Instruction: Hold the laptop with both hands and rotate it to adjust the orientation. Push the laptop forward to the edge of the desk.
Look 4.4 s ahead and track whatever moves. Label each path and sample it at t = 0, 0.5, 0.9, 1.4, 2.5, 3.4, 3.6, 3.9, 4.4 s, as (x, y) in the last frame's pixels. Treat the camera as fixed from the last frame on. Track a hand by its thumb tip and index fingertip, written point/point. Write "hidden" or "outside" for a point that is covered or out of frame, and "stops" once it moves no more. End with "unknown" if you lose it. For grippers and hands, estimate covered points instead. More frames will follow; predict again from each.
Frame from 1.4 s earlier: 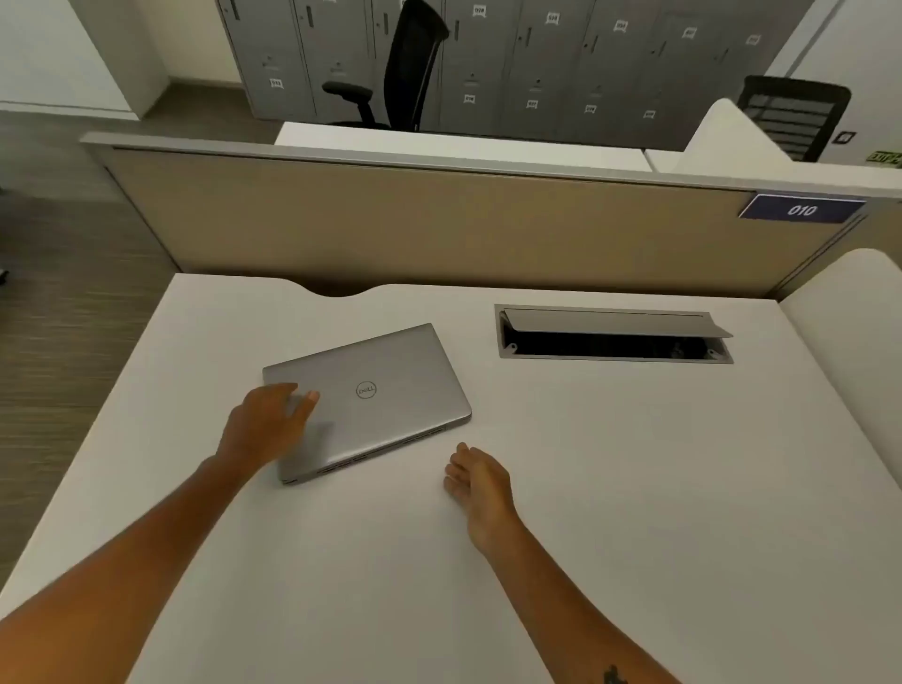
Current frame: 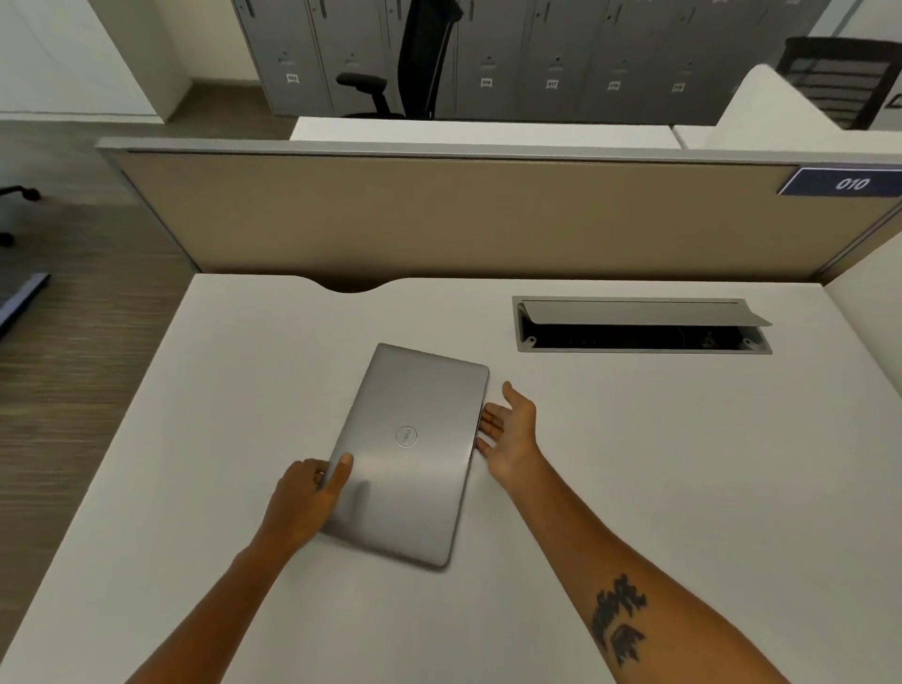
silver Dell laptop: (406, 446) (409, 453) (408, 452) (417, 463) (442, 469) (458, 469) (463, 475) stops
left hand: (351, 457)/(318, 495) (365, 434)/(345, 471) (364, 396)/(363, 428) (340, 411)/(370, 449) (363, 391)/(358, 432) (378, 449)/(362, 456) (385, 475)/(371, 481) (386, 472)/(365, 475) (384, 427)/(384, 435)
right hand: (498, 385)/(476, 403) (480, 442)/(464, 445) (470, 469)/(461, 471) (469, 438)/(465, 457) (519, 474)/(538, 473) (541, 432)/(566, 432) (538, 419)/(553, 421) (543, 438)/(573, 435) (547, 479)/(552, 481)

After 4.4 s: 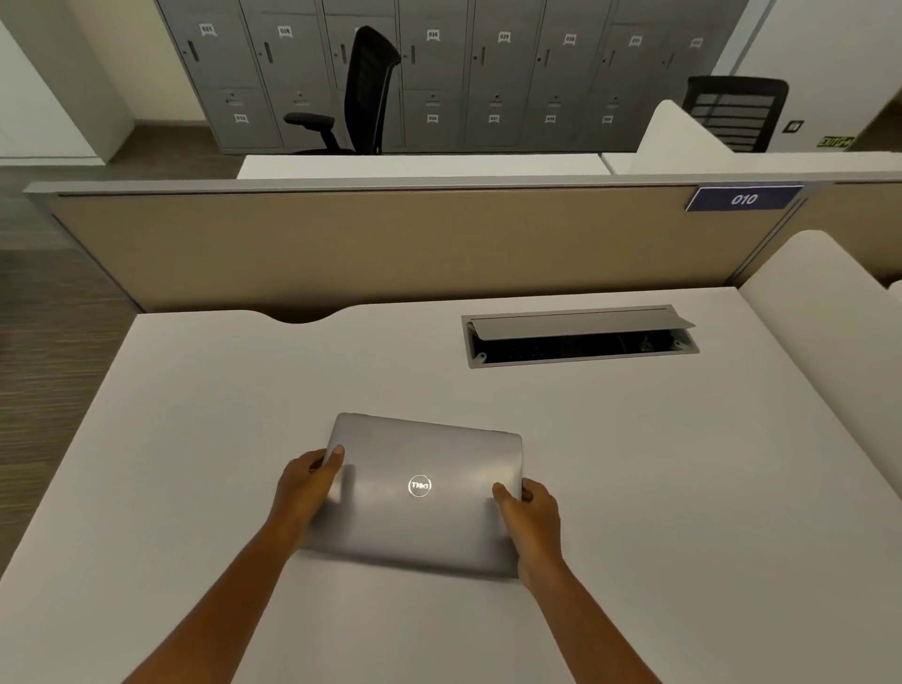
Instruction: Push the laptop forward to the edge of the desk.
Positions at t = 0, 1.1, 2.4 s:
silver Dell laptop: (419, 492) (456, 441) (458, 433)
left hand: (338, 451)/(339, 460) (360, 409)/(373, 431) (360, 402)/(377, 421)
right hand: (500, 488)/(505, 489) (528, 421)/(527, 427) (528, 412)/(529, 415)

